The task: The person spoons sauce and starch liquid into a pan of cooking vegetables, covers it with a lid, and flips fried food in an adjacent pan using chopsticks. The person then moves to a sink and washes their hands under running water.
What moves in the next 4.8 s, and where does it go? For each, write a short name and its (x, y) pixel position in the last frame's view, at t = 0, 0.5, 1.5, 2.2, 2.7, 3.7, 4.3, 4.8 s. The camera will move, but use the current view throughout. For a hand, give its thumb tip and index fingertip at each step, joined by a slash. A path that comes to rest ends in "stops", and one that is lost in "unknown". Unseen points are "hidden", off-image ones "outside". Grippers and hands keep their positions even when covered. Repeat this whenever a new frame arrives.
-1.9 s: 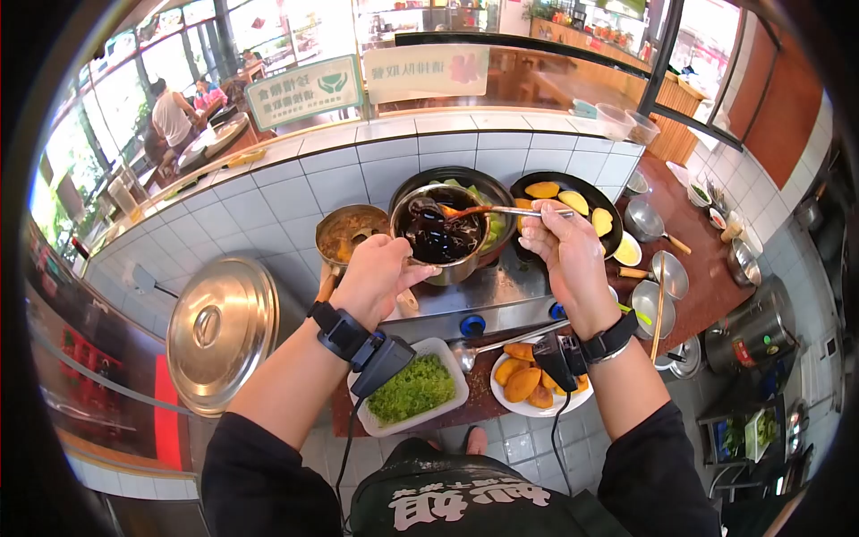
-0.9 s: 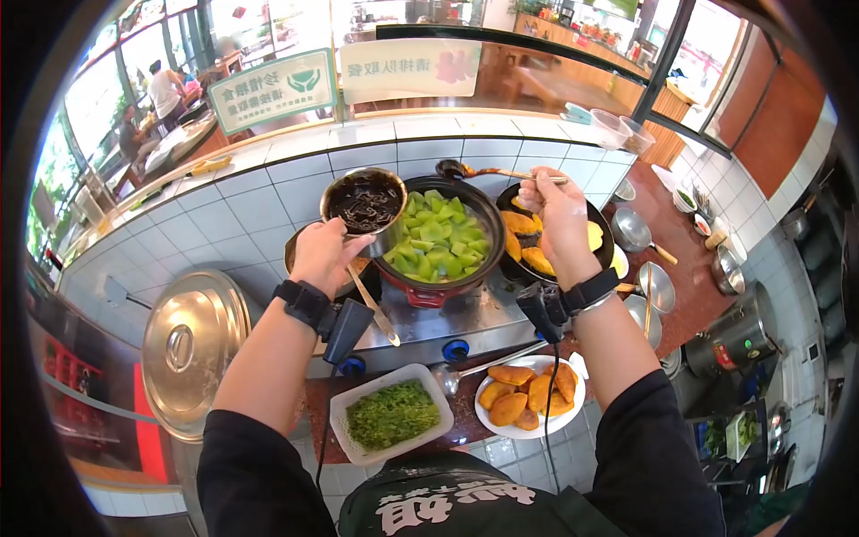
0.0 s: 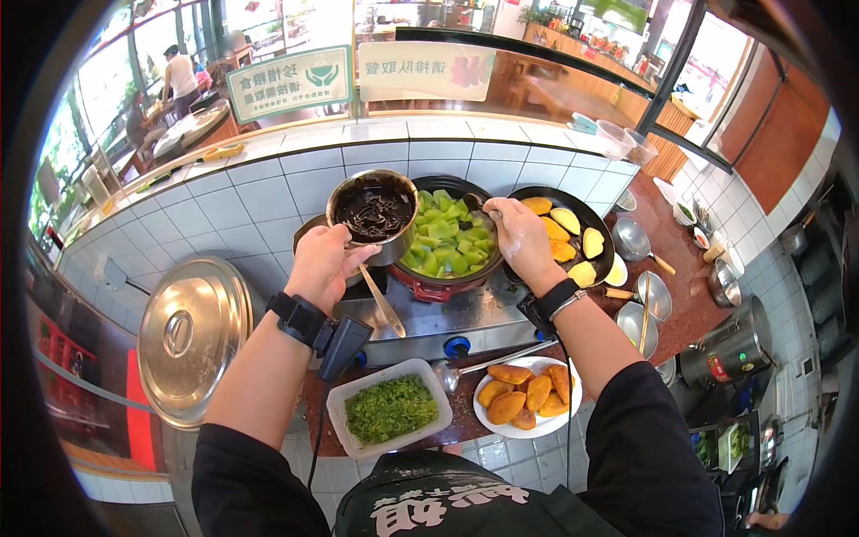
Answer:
steel cup of dark sauce: (373, 215) (377, 223) (389, 226) (396, 226) (398, 227) (409, 235) (389, 215) (361, 209)
sauce-coated metal spoon: (483, 207) (490, 205) (508, 199) (507, 208) (504, 192) (470, 206) (482, 178) (464, 241)
left hand: (347, 230)/(352, 229) (351, 234)/(356, 236) (362, 238)/(368, 239) (370, 235)/(373, 239) (373, 236)/(375, 236) (385, 243)/(385, 241) (370, 225)/(373, 223) (341, 223)/(341, 220)
right hand: (498, 216)/(492, 208) (506, 209)/(504, 203) (534, 199)/(532, 198) (540, 207)/(534, 208) (553, 197)/(547, 197) (520, 199)/(510, 201) (550, 186)/(539, 185) (487, 247)/(482, 239)

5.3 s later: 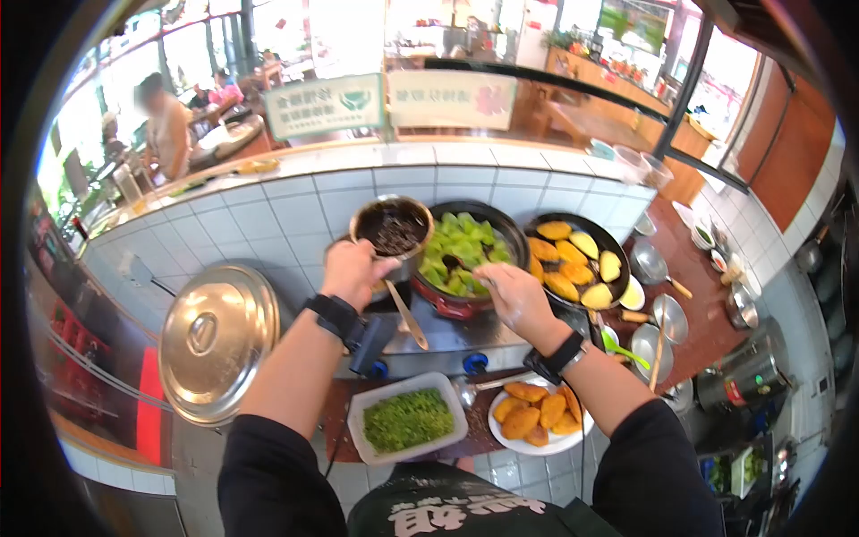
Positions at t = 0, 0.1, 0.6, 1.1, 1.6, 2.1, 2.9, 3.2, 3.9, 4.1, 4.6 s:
steel cup of dark sauce: (392, 235) (392, 234) (398, 237) (407, 239) (419, 239) (529, 302) hidden hidden hidden hidden hidden
sauce-coated metal spoon: (466, 271) (468, 270) (486, 280) (497, 276) (524, 219) (575, 332) hidden hidden hidden hidden hidden
left hand: (374, 245)/(376, 242) (371, 244)/(374, 245) (376, 248)/(379, 243) (385, 250)/(388, 248) (396, 247)/(398, 248) (495, 299)/(496, 303) outside unknown
right hand: (490, 283)/(482, 273) (493, 285)/(484, 275) (509, 295)/(503, 286) (522, 284)/(518, 275) (574, 233)/(564, 230) (577, 346)/(578, 334) unknown

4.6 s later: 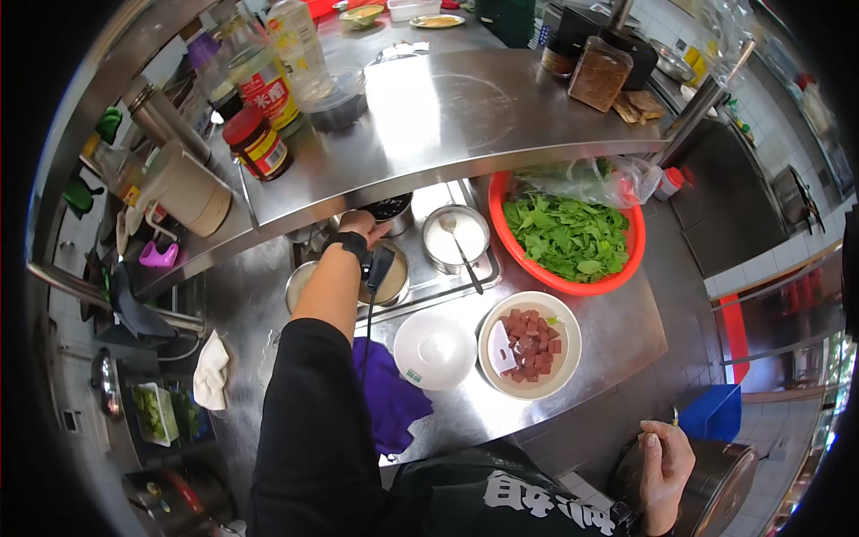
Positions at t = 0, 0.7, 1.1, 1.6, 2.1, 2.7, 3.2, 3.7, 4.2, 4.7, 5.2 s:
steel bowl of white starch: (455, 238) (454, 234) (462, 246) outside outside hidden hidden hidden hidden hidden hidden
long metal starch spoon: (462, 252) (455, 249) (461, 265) (495, 516) outside hidden hidden hidden hidden hidden hidden
left hand: (376, 217)/(374, 217) (440, 252)/(436, 259) (436, 278)/(436, 276) (469, 532)/(477, 534) outside unknown
right hand: (653, 437)/(649, 430) (662, 353)/(656, 346) (657, 324)/(647, 309) (558, 518)/(547, 519) outside unknown

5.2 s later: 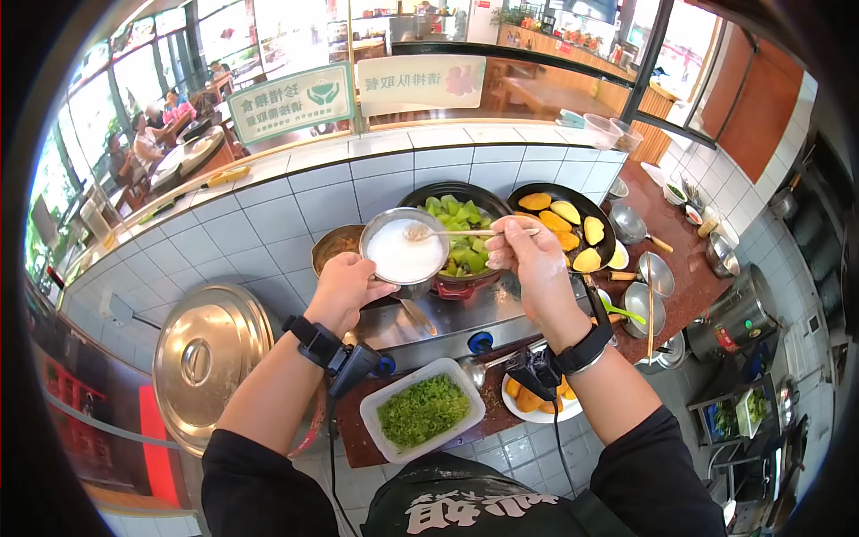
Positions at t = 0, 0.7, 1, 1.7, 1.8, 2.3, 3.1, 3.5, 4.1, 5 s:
steel bowl of white starch: (404, 248) (423, 248) (590, 333) hidden hidden hidden hidden hidden hidden hidden
long metal starch spoon: (460, 232) (533, 217) (643, 368) hidden hidden hidden hidden hidden hidden hidden
left hand: (373, 265)/(378, 265) (390, 259)/(389, 266) (550, 334)/(545, 342) outside unknown
right hand: (512, 222)/(496, 228) (574, 228)/(558, 227) (645, 382)/(636, 376) unknown

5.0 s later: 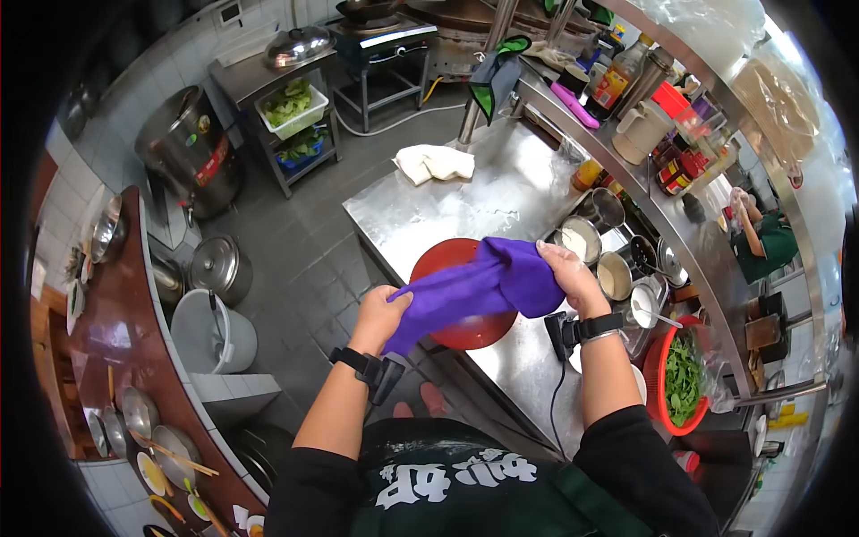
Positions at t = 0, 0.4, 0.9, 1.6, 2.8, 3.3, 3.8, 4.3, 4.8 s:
purple cloth: (481, 286) (479, 298) (457, 290) (452, 275) hidden hidden hidden outside (512, 296)
red pot lid: (462, 293) (462, 293) (461, 293) (445, 288) hidden hidden hidden hidden hidden
left hand: (413, 301)/(407, 294) (463, 280)/(470, 284) (440, 294)/(432, 292) (471, 315)/(457, 296) unknown
right hand: (541, 244)/(530, 254) (505, 264)/(492, 264) (466, 293)/(472, 264) (459, 292)/(454, 259) unknown

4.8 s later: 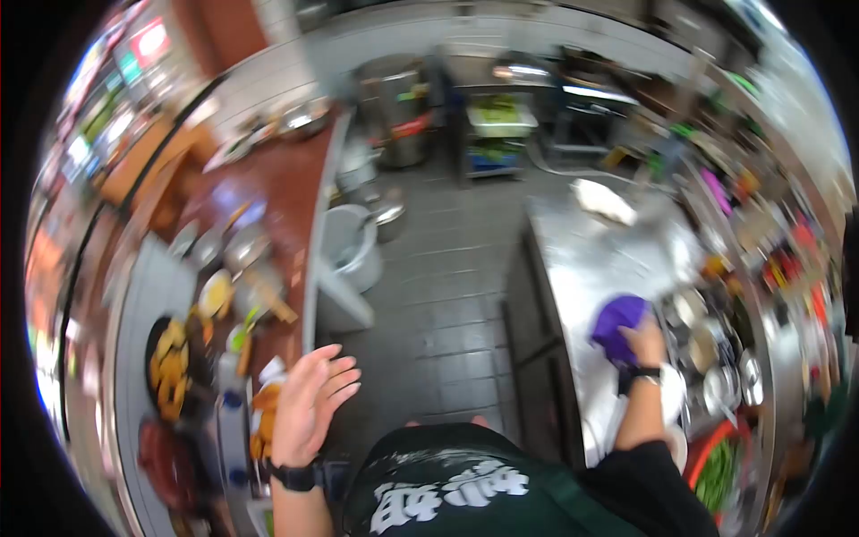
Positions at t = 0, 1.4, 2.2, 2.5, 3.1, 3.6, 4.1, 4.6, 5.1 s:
long wooden chopsticks: (268, 295) (218, 215) (178, 298) (172, 291) (167, 282) (172, 293) (161, 301) (165, 297) (160, 292)
golden fried fritter: hidden (168, 369) (168, 369) (165, 370) (163, 365) (164, 373) (148, 367) stops
left hand: (321, 363)/(335, 352) (182, 329)/(187, 322) (229, 512)/(231, 508) (229, 512)/(232, 508) (218, 493)/(219, 490) (210, 480)/(212, 478) (208, 476)/(211, 475) (215, 483)/(218, 482) (219, 488)/(221, 486)
right hand: (622, 327)/(646, 315) (174, 227)/(180, 227) (144, 309)/(150, 316) (139, 286)/(146, 297) (138, 258)/(144, 269) (142, 265)/(148, 274) (130, 286)/(137, 296) (133, 293)/(140, 302) (131, 284)/(138, 294)

